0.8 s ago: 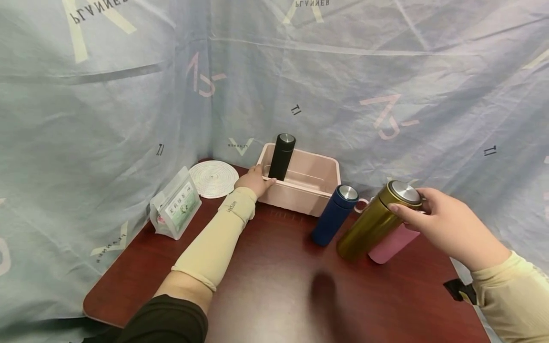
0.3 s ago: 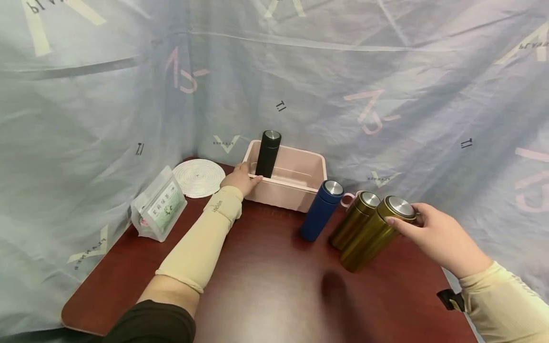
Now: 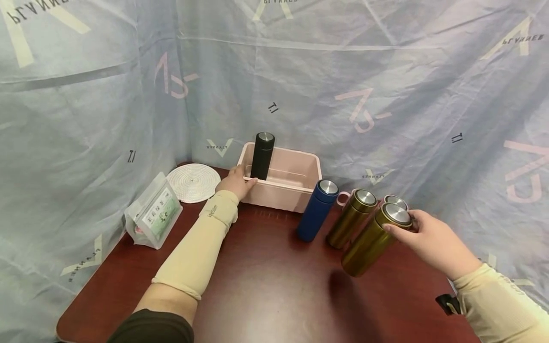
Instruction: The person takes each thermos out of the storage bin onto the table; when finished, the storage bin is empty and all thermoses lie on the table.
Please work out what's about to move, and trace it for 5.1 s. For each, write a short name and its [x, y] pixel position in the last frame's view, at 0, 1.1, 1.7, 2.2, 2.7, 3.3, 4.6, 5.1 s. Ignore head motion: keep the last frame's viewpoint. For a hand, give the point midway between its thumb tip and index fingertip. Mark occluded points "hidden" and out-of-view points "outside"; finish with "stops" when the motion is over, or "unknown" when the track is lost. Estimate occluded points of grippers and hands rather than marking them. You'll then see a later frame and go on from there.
gold thermos: [376, 240] [373, 250] [365, 250] [326, 255] stops
right hand: [395, 225] [392, 238] [392, 237] [412, 205] [321, 143] [277, 127] [263, 135] [265, 135]

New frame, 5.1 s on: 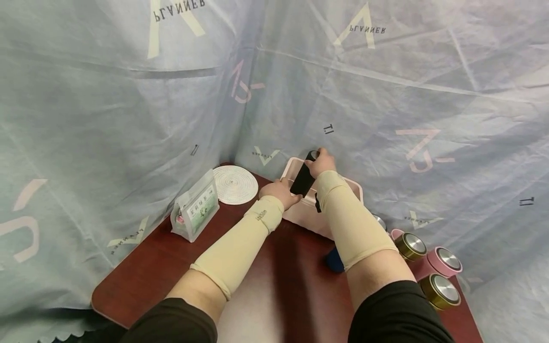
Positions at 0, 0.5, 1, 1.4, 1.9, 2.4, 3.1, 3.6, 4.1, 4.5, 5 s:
black thermos: [305, 175] [312, 166] [320, 163] [334, 164] [347, 178] [357, 201] [384, 236] [399, 255] [400, 266] [390, 273] [378, 277]
right hand: [315, 154] [327, 141] [337, 136] [354, 136] [367, 148] [379, 171] [411, 208] [425, 228] [424, 240] [411, 246] [399, 251]

